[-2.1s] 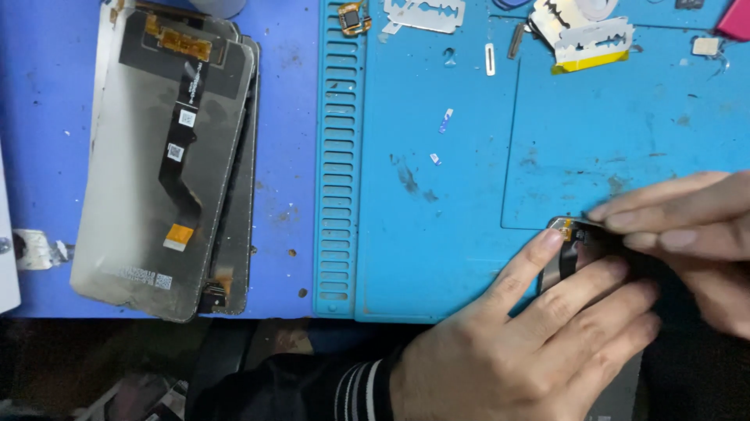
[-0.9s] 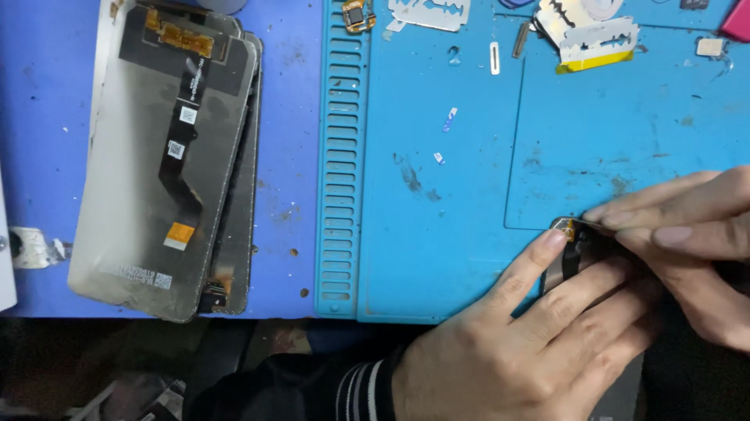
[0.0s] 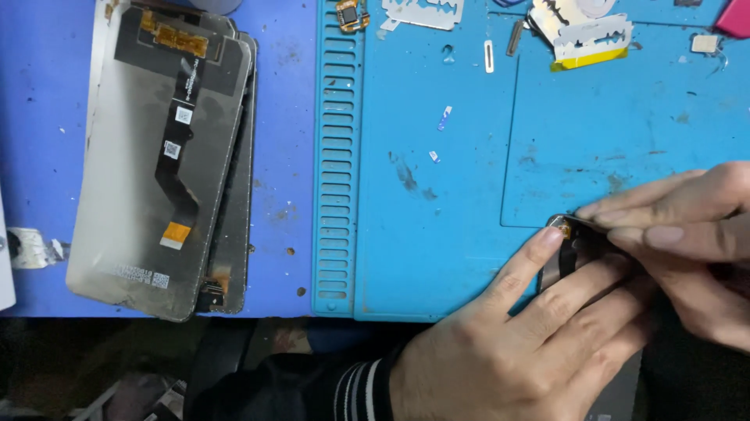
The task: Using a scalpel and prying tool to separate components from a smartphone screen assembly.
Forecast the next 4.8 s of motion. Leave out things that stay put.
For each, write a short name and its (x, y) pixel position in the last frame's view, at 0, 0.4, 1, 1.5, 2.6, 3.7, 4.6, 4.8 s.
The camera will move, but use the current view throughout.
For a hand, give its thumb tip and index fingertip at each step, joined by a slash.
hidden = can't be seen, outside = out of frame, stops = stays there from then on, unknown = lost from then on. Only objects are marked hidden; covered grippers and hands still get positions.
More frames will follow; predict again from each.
phone screen assembly with flex cable: (588, 320) (591, 322) (589, 323) (582, 326) (599, 332) hidden (610, 329) (610, 332)
thin metal prying tool: (607, 230) (607, 230) (606, 235) (594, 239) (604, 241) outside outside outside
left hand: (619, 345)/(642, 319) (628, 345)/(650, 316) (630, 344)/(638, 327) (620, 349)/(643, 320) (635, 358)/(660, 332) unknown
right hand: (630, 248)/(608, 224) (631, 250)/(580, 221) (624, 243)/(591, 225) (636, 268)/(607, 251) (651, 269)/(618, 257) outside/(746, 318) outside/(727, 319) outside/(712, 328)

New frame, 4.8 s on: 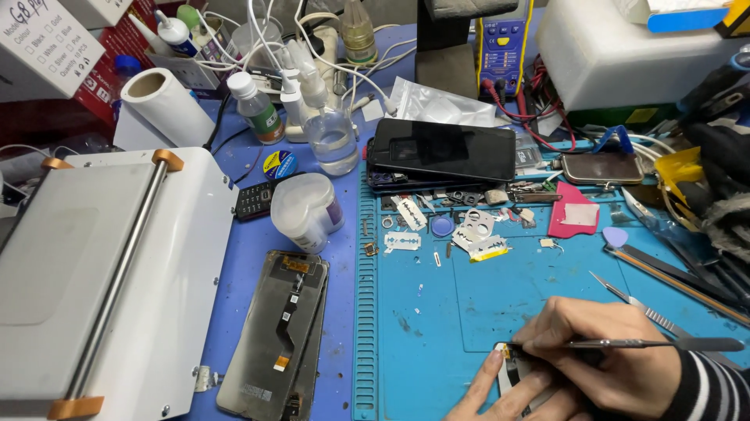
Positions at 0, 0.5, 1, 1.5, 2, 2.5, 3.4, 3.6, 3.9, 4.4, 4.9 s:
phone screen assembly with flex cable: (537, 398) (538, 397) (514, 392) (514, 392) (513, 395) stops
thin metal prying tool: (630, 344) (628, 342) (587, 333) (544, 353) (560, 364) (565, 356) (564, 361) (571, 358) (559, 358) (582, 363) (554, 358)
left hand: (549, 411)/(574, 398) (554, 413)/(577, 406) (525, 397)/(548, 378) (522, 395)/(547, 383) (524, 392)/(544, 381) (525, 399)/(547, 389) (518, 402)/(545, 392) (517, 401)/(545, 391) (522, 400)/(545, 391) (527, 405)/(551, 394) (522, 400)/(547, 392)
right hand: (544, 343)/(543, 360) (543, 341)/(541, 356) (538, 332)/(540, 345) (555, 351)/(541, 348) (574, 358)/(549, 352) (576, 354)/(563, 356) (585, 361)/(561, 359) (576, 360)/(556, 354) (575, 360)/(555, 357) (596, 362)/(575, 360) (555, 351)/(540, 353)

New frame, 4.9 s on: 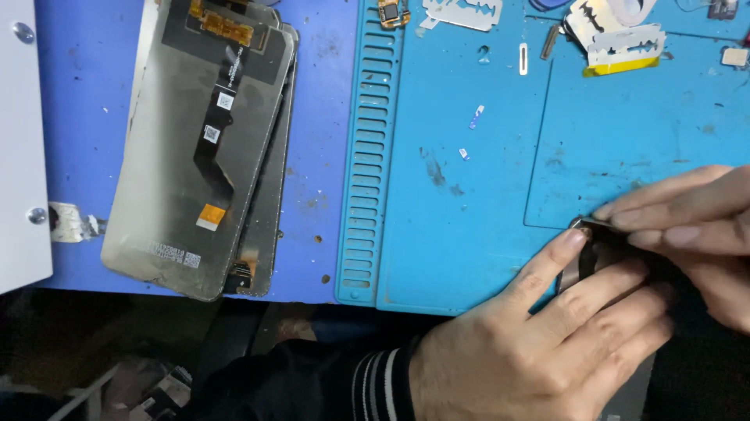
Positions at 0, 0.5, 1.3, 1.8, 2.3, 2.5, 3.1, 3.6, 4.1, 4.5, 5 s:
phone screen assembly with flex cable: (606, 325) (648, 355) (717, 412) outside (696, 306) (684, 304) (618, 293) (602, 293) stops
thin metal prying tool: (626, 233) (709, 249) outside outside outside outside outside (742, 274) (709, 281) (714, 277) (689, 275)
left hand: (633, 344)/(661, 322) (700, 400)/(744, 392) outside outside outside outside outside (743, 323)/outside (739, 318)/(749, 297) (743, 316)/(749, 297) (748, 315)/outside
right hand: (635, 226)/(602, 221) (730, 242)/(698, 237) outside outside outside outside outside outside outside/(701, 278) outside/(740, 284) (740, 310)/(684, 269)

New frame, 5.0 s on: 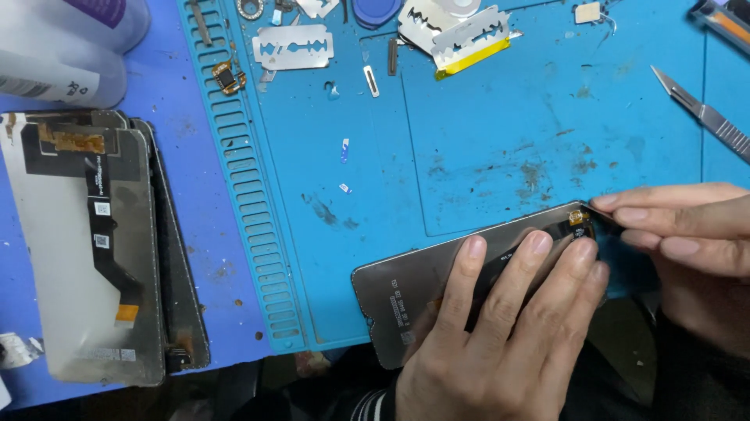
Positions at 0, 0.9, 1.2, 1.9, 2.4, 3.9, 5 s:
right hand: (666, 249)/(614, 217) (662, 259)/(610, 217) (645, 250)/(604, 215) (629, 218)/(618, 207) (635, 213)/(618, 207) (640, 206)/(625, 207) (662, 228)/(610, 208)

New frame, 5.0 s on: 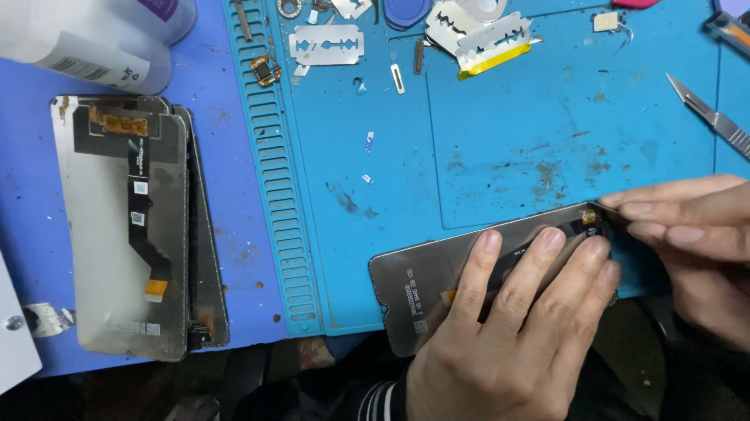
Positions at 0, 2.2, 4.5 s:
thin metal prying tool: (627, 220) (580, 195) outside
right hand: (674, 238)/(623, 218) (613, 226)/(581, 199) outside

